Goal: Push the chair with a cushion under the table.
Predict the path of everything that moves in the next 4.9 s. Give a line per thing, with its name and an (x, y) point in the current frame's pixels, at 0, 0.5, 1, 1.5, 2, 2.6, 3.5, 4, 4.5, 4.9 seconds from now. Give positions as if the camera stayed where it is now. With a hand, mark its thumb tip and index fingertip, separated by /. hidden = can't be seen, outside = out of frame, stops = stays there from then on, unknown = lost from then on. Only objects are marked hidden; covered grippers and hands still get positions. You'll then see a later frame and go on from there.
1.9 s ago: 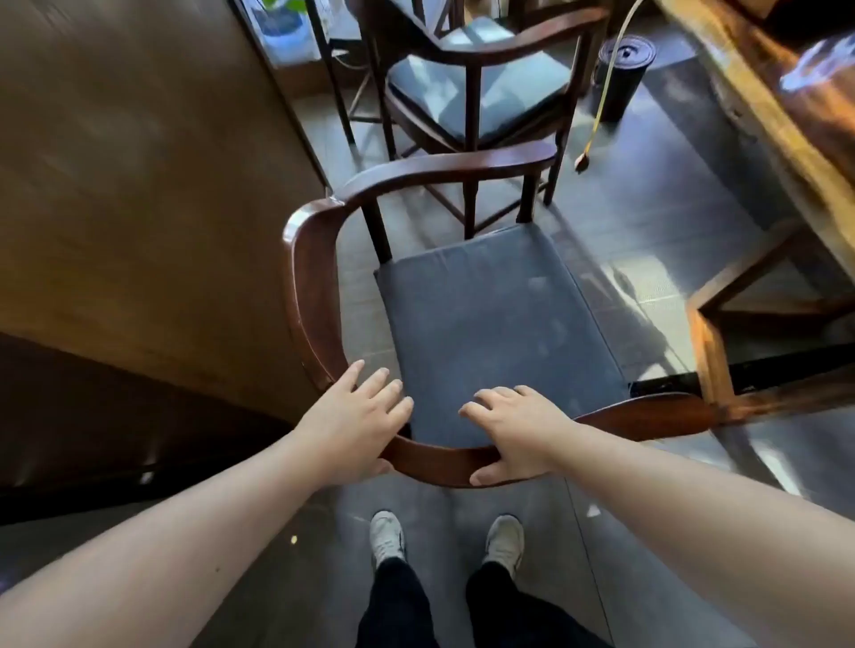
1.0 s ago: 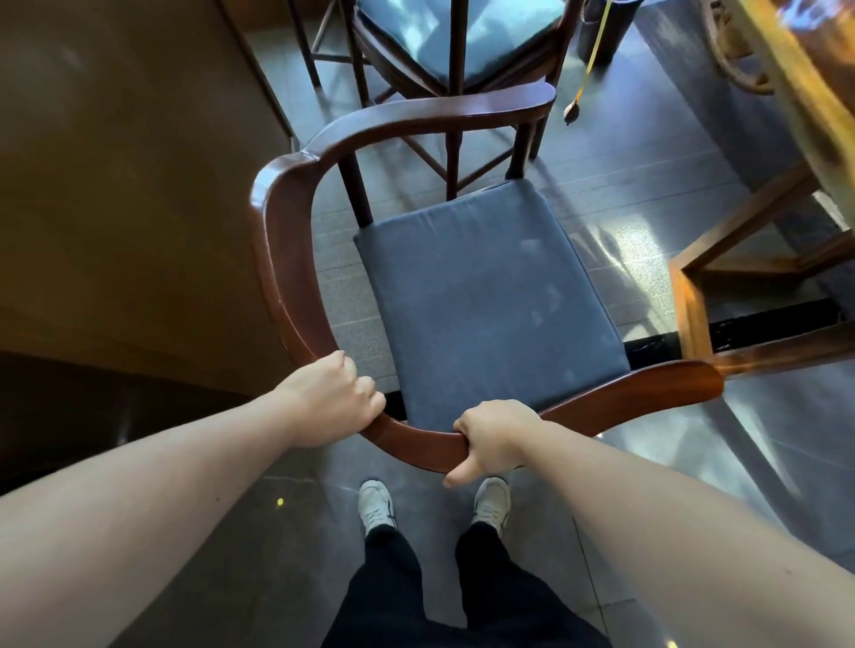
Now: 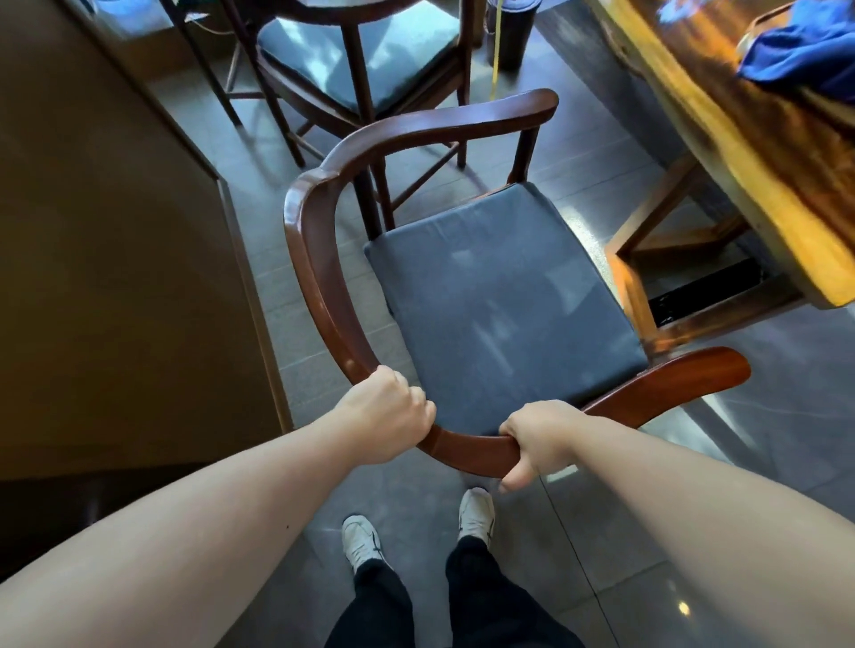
wooden armchair with blue cushion: (497, 310) (489, 297) (447, 272) (455, 257) (438, 226) (445, 229) (526, 197) (564, 193) (560, 197) (555, 188)
left hand: (405, 410)/(399, 411) (377, 393)/(390, 376) (306, 325)/(342, 285) (305, 295)/(348, 257) (314, 246)/(329, 246) (319, 244)/(325, 230) (419, 200)/(437, 189) (455, 207)/(469, 195) (455, 210)/(466, 196) (449, 206)/(461, 193)
right hand: (498, 491)/(522, 453) (429, 469)/(434, 405) (343, 392)/(375, 340) (322, 324)/(366, 277) (329, 312)/(358, 292) (354, 338)/(371, 337) (451, 276)/(474, 279) (494, 285)/(517, 290) (497, 286)/(517, 289) (491, 283)/(511, 286)

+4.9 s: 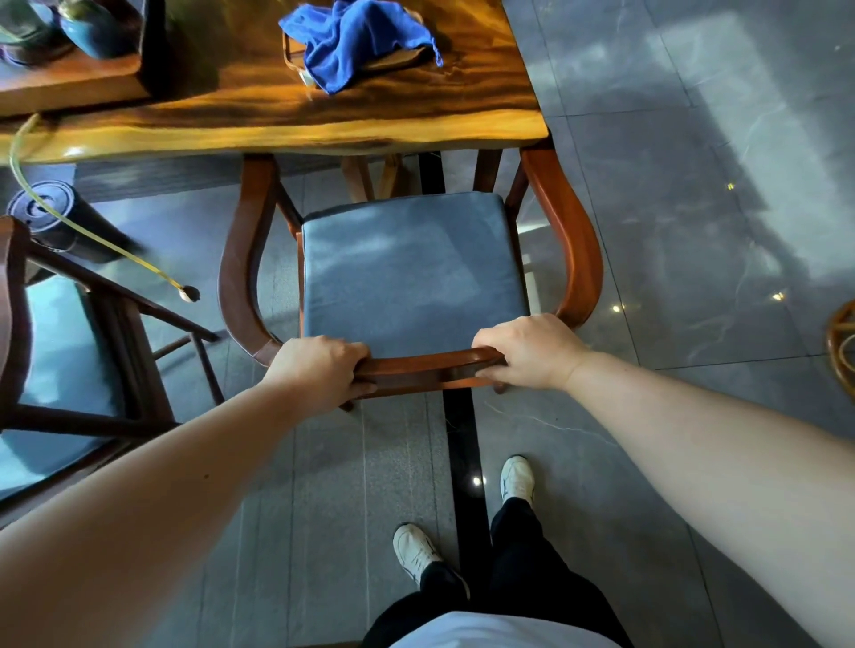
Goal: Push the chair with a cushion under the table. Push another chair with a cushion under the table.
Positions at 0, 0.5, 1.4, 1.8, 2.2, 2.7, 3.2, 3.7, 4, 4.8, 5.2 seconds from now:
wooden armchair with blue cushion: (409, 277) (404, 269) (270, 302) stops
wooden armchair with blue cushion: (53, 381) (53, 381) (53, 381) (53, 381) (53, 381) (53, 381) (25, 409) (42, 414) (51, 415) (54, 407) (55, 405)
left hand: (374, 380)/(359, 362) (360, 373)/(352, 341) (149, 392)/(115, 327) outside outside outside outside outside outside outside outside
right hand: (474, 369)/(481, 351) (456, 365)/(459, 339) (228, 359)/(176, 279) (60, 385)/outside outside outside (5, 415)/outside (9, 461)/(20, 442) (19, 484)/(6, 465) outside outside

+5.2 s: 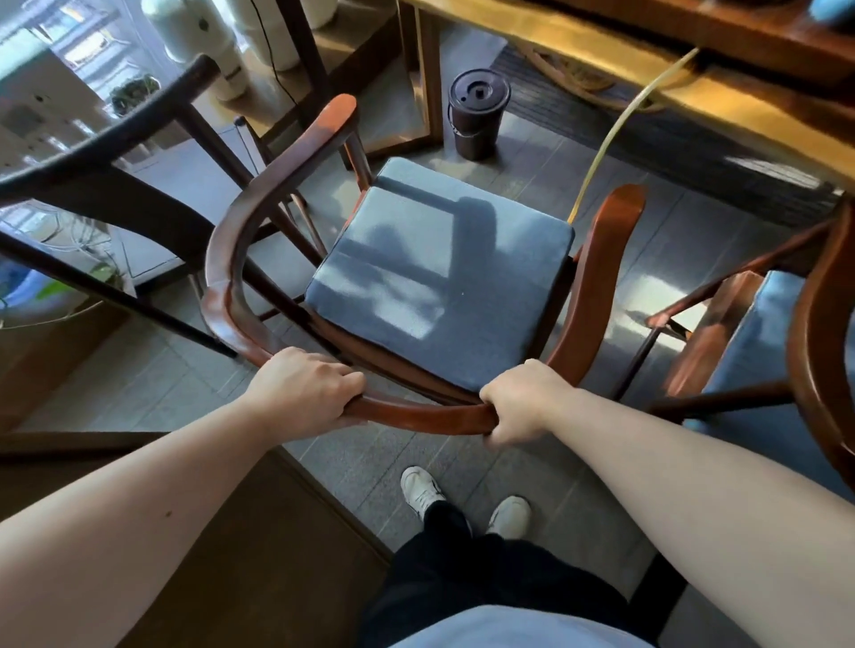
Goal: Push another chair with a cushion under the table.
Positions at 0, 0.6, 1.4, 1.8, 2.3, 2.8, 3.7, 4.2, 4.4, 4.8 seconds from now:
wooden armchair with blue cushion: (438, 278) (500, 296) (505, 293) (498, 286) (531, 255) (563, 243) (574, 231) (573, 230) (578, 219) (578, 219)
left hand: (374, 417)/(349, 395) (482, 455)/(456, 425) (369, 397)/(367, 360) (362, 365)/(351, 352) (389, 305)/(396, 279) (459, 288)/(454, 265) (470, 260)/(467, 238) (467, 271)/(486, 227) (463, 263)/(482, 208) (344, 255)/(342, 194)
right hand: (484, 440)/(501, 416) (590, 480)/(600, 458) (492, 469)/(495, 437) (483, 462)/(488, 435) (498, 378)/(517, 357) (571, 349)/(584, 329) (578, 324)/(589, 316) (574, 337)/(595, 297) (541, 300)/(556, 261) (423, 261)/(415, 184)

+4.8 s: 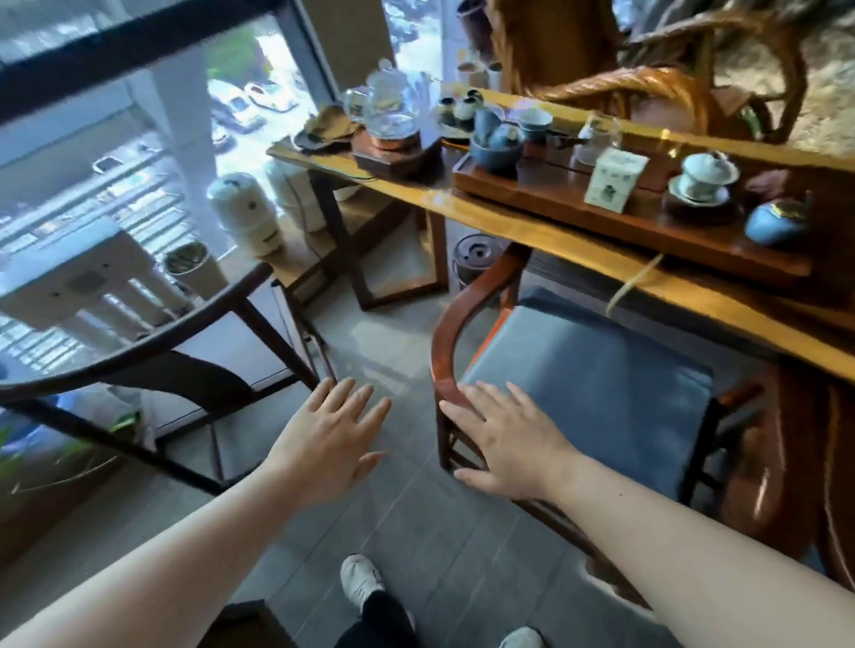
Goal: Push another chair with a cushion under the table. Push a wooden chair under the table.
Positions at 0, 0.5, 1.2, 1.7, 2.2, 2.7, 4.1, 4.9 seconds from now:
dark wooden chair without cushion: (214, 367) (214, 367) (214, 367) (215, 347) (216, 351) (238, 342) (343, 312) (379, 304)
left hand: (379, 459)/(379, 401) (193, 422)/(180, 375) (87, 380)/(59, 340) (88, 380)/(78, 342) (76, 386)/(84, 384) (87, 370)/(92, 366) (196, 301)/(215, 288) (244, 262)/(249, 264)
right hand: (452, 467)/(442, 394) (309, 408)/(297, 349) (164, 363)/(137, 320) (191, 339)/(193, 324) (194, 340)/(208, 334) (203, 343)/(216, 338) (252, 328)/(270, 317) (286, 313)/(302, 312)

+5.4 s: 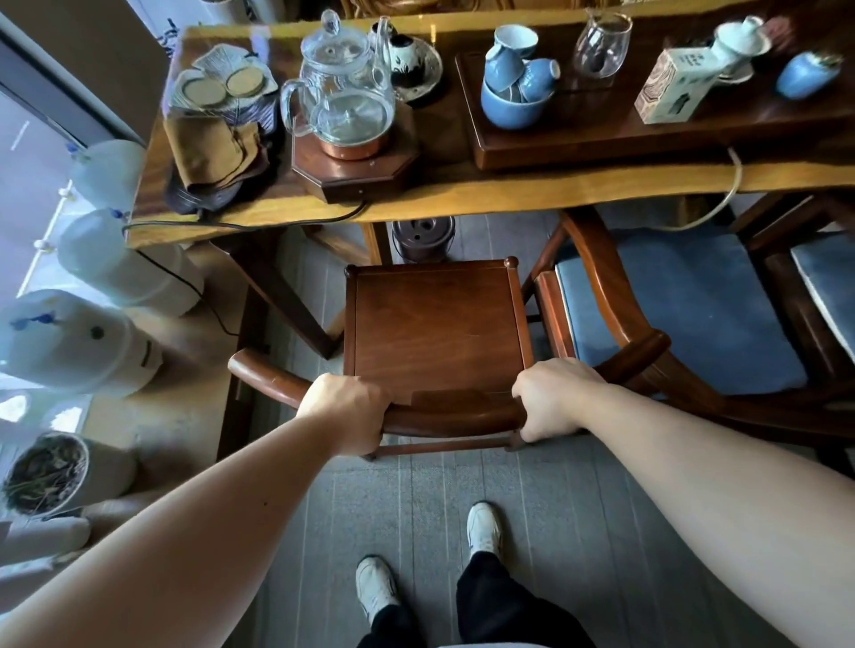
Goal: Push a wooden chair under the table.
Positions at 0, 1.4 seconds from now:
dark wooden chair without cushion: (436, 337) (458, 346)

